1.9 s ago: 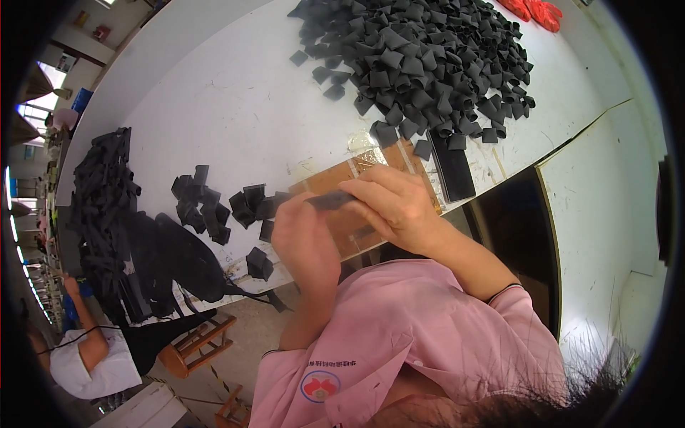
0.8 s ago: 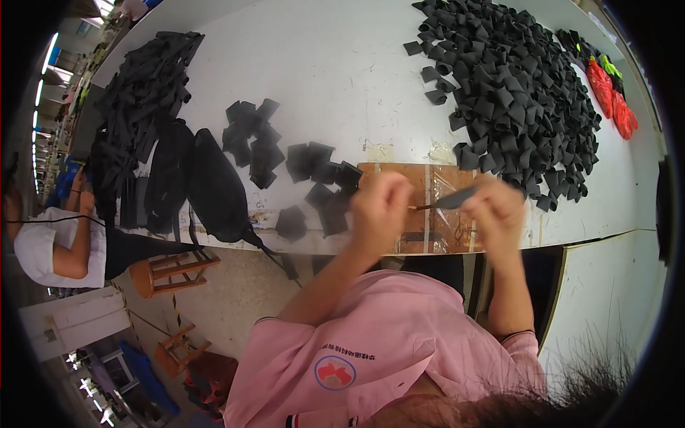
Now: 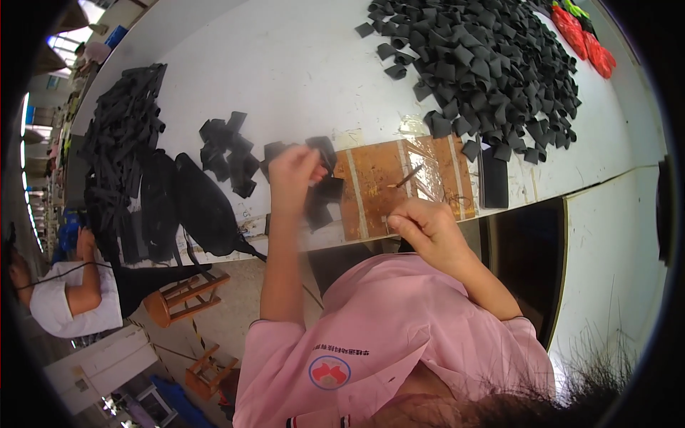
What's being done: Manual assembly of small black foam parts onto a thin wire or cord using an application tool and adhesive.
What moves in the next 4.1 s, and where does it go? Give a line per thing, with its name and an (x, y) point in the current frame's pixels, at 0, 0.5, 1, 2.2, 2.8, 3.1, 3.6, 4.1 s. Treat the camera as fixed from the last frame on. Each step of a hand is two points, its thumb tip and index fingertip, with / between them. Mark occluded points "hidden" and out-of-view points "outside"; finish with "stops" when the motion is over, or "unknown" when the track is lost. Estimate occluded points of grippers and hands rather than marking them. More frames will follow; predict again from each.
small black fabric sleeve: (320, 152) (407, 233) (401, 238) (405, 198) (411, 175) (391, 172) (394, 176) hidden
left hand: (314, 155)/(317, 160) (381, 223)/(393, 222) (386, 222)/(389, 221) (380, 187)/(384, 180) (401, 176)/(402, 151) (358, 167)/(363, 162) (375, 177)/(373, 171) (273, 149)/(260, 156)
right hand: (394, 223)/(397, 220) (411, 212)/(410, 216) (401, 220)/(401, 222) (417, 183)/(413, 205) (426, 172)/(432, 156) (404, 189)/(418, 168) (412, 179)/(417, 171) (428, 189)/(415, 200)

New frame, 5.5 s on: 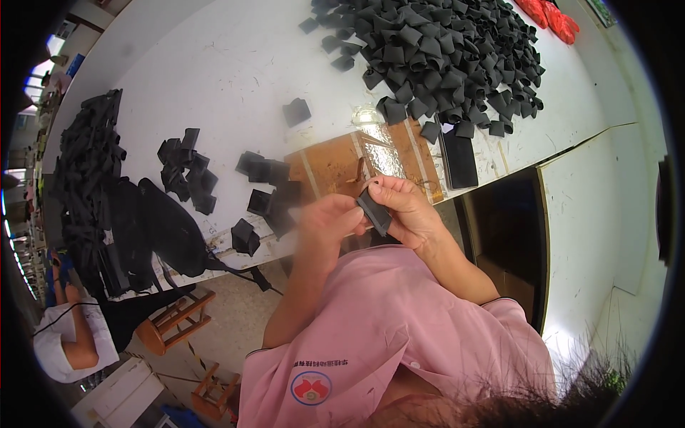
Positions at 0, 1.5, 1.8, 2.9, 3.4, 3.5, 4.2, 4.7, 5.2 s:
small black fabric sleeve: (374, 211) (359, 203) (355, 199) (348, 177) (369, 161) (367, 166) (359, 167) stops
left hand: (355, 211)/(357, 204) (348, 207)/(347, 203) (349, 206)/(348, 206) (321, 171)/(334, 150) (348, 170)/(347, 141) (347, 173)/(347, 158) (331, 169)/(333, 152) (330, 172)/(333, 158) (336, 176)/(337, 161)
right hand: (377, 184)/(367, 188) (363, 195)/(364, 203) (364, 199)/(375, 192) (357, 143)/(360, 167) (371, 171)/(379, 147) (362, 187)/(376, 147) (365, 182)/(370, 167) stops

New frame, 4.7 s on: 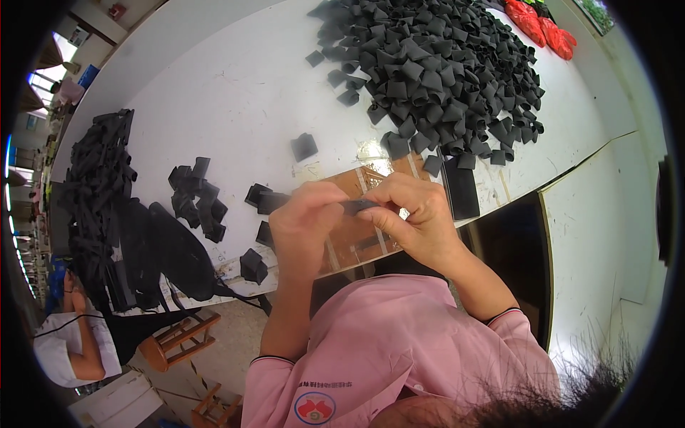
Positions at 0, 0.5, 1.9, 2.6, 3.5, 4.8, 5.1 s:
small black fabric sleeve: (304, 147) (304, 147) (363, 253) (381, 229) (362, 227) (348, 206) (348, 203)
left hand: (336, 211)/(339, 199) (342, 215)/(343, 202) (334, 246)/(341, 229) (369, 240)/(366, 237) (336, 217)/(342, 204) (323, 205)/(329, 194) (326, 206)/(332, 195)
right hand: (369, 214)/(371, 207) (369, 217)/(372, 209) (367, 236)/(359, 234) (378, 246)/(388, 232) (376, 206)/(374, 226) (363, 220)/(372, 202) (370, 209)/(376, 204)

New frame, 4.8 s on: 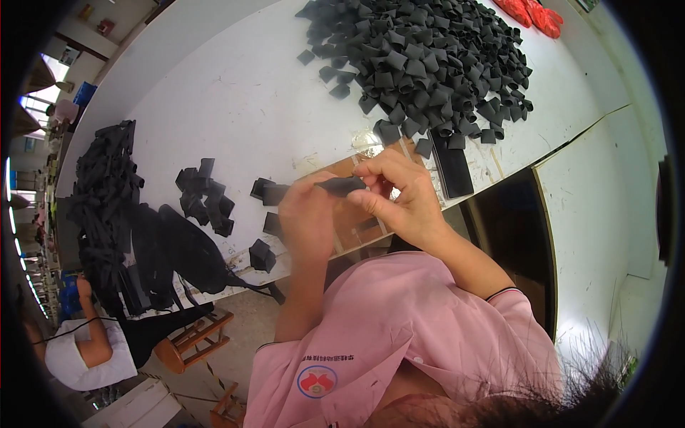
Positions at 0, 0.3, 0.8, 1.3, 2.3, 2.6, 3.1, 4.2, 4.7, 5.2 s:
small black fabric sleeve: (341, 186) (341, 184) (355, 180) (351, 187) (418, 61) hidden hidden hidden hidden hidden
small black fabric sleeve: hidden hidden hidden hidden hidden (253, 167) (367, 222) (363, 212) (347, 189) (365, 184)
left hand: (320, 188)/(325, 178) (323, 189)/(327, 178) (342, 187)/(343, 178) (339, 191)/(339, 183) (260, 187)/(253, 186) (246, 174)/(250, 176) (341, 227)/(349, 218) (354, 219)/(349, 210) (328, 188)/(330, 175) (347, 189)/(349, 176)
right hand: (356, 197)/(363, 180) (362, 188)/(367, 184) (361, 191)/(360, 179) (356, 191)/(356, 182) (414, 111)/(405, 116) (357, 231)/(353, 223) (372, 208)/(375, 218) (372, 204)/(372, 201) (356, 159)/(360, 182) (361, 199)/(366, 169)

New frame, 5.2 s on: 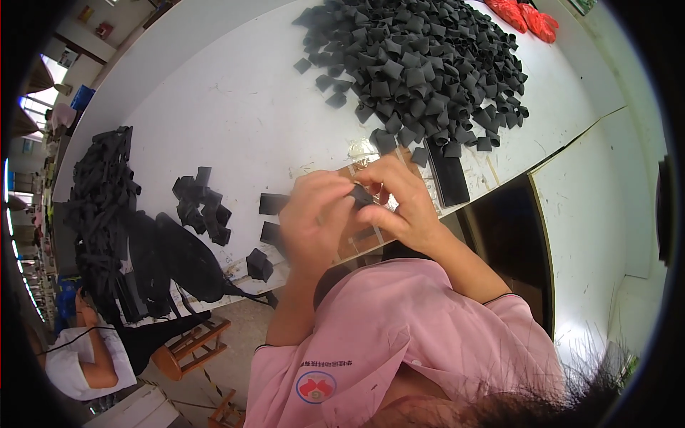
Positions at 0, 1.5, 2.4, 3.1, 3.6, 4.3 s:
small black fabric sleeve: hidden (297, 220) (347, 222) (354, 230) (348, 203) (332, 198)
left hand: (344, 201)/(346, 188) (308, 228)/(300, 225) (340, 236)/(340, 233) (345, 235)/(338, 222) (323, 199)/(331, 186) (310, 203)/(313, 191)
right hand: (358, 211)/(363, 182) (355, 242)/(359, 242) (359, 235)/(362, 214) (363, 227)/(363, 219) (352, 172)/(357, 190) (348, 215)/(353, 193)

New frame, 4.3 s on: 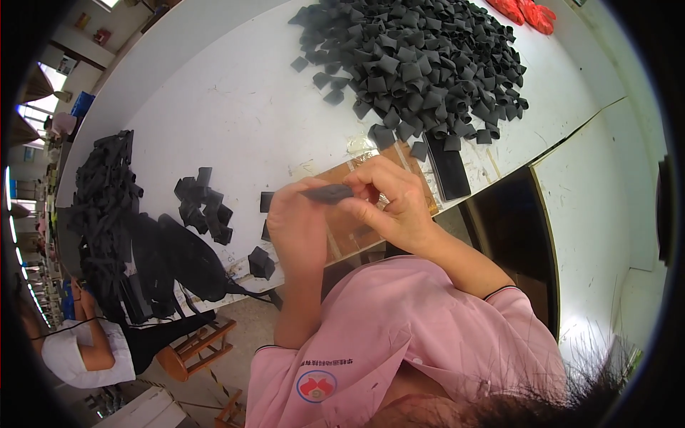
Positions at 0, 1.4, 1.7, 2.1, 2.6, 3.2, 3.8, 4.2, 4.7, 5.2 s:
small black fabric sleeve: (268, 201) (343, 212) (346, 215) (348, 214) (354, 219) (354, 196) (331, 191) (343, 199) (355, 191) (355, 191)
left hand: (307, 198)/(309, 186) (316, 210)/(312, 204) (324, 216)/(327, 216) (347, 225)/(346, 223) (339, 219)/(337, 212) (330, 194)/(328, 177) (302, 193)/(306, 188) (312, 203)/(314, 198) (344, 195)/(340, 190) (347, 193)/(344, 188)
right hand: (344, 209)/(349, 187) (350, 225)/(349, 213) (356, 231)/(355, 216) (352, 226)/(354, 217) (360, 213)/(359, 218) (351, 176)/(354, 195) (352, 198)/(355, 182) (357, 192)/(354, 186) (355, 196)/(351, 191) (368, 194)/(361, 187)

